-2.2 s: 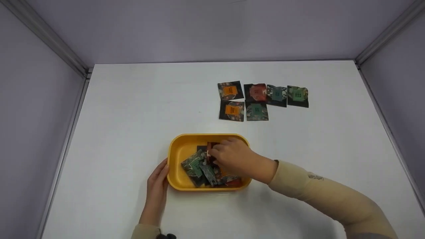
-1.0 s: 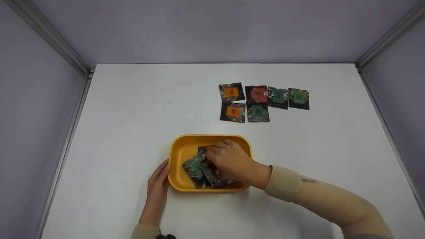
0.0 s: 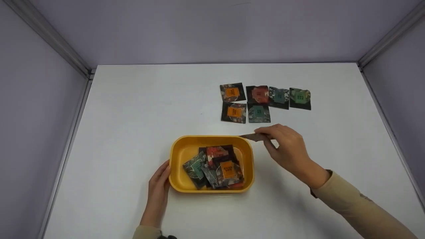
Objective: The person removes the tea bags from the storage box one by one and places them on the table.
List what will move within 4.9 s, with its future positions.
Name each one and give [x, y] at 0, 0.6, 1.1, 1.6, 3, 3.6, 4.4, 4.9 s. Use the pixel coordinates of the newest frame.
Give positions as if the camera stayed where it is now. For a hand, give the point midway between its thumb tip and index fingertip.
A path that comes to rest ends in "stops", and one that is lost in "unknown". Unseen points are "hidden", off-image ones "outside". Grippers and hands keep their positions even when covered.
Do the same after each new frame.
beige tea bag: [254, 137] [282, 113] [280, 116] stops
orange and black tea bag: [228, 171] [228, 171] [228, 171] [228, 171] [228, 171] [229, 171] [222, 160] [226, 156]
right hand: [258, 134] [287, 103] [288, 104] [288, 106] [238, 141] [225, 168] [219, 170] [225, 161]

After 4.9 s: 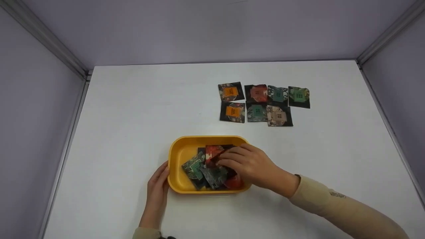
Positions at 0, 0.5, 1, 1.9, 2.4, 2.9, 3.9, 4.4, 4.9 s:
orange and black tea bag: [224, 157] [248, 143] [284, 129] [301, 114] [302, 116] stops
right hand: [224, 162] [249, 147] [285, 130] [300, 115] [297, 122] [299, 124] [244, 149] [222, 164] [212, 169]

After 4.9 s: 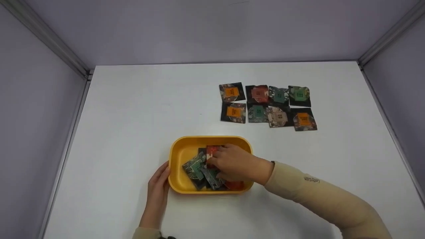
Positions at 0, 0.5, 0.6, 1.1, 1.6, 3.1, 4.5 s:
pinkish-red and black tea bag: [213, 155] [212, 156] [211, 156] [211, 152] hidden [253, 131] [248, 131]
right hand: [213, 169] [215, 161] [215, 158] [214, 159] [210, 159] [256, 132] [246, 137]

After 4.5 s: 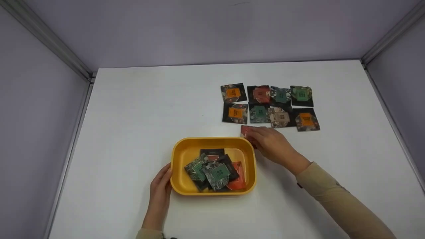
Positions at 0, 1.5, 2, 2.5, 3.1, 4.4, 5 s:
teal green tea bag: [220, 173] [214, 172] [213, 171] [213, 166] [235, 151] [270, 134] [269, 136]
right hand: [248, 138] [215, 179] [213, 179] [214, 177] [238, 152] [274, 137] [272, 141]

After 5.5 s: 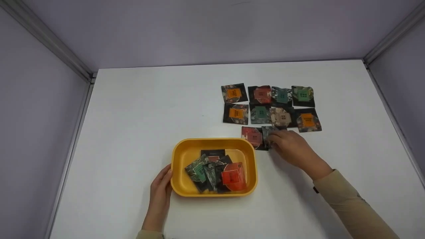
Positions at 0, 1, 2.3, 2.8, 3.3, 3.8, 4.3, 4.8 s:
bright red tea bag: [232, 177] [232, 177] [228, 176] [224, 169] [225, 168] [241, 157] [266, 150] [297, 136]
right hand: [269, 142] [237, 163] [225, 178] [224, 173] [226, 170] [243, 159] [269, 152] [300, 137]

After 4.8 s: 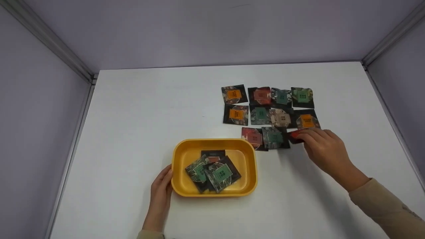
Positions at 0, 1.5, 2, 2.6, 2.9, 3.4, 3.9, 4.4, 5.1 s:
green and black tea bag: [222, 174] [222, 174] [222, 174] [222, 174] [222, 174] [218, 175] [213, 175] [212, 173] [219, 167]
right hand: [299, 138] [299, 143] [296, 141] [266, 146] [248, 152] [229, 170] [220, 177] [217, 179] [224, 177]

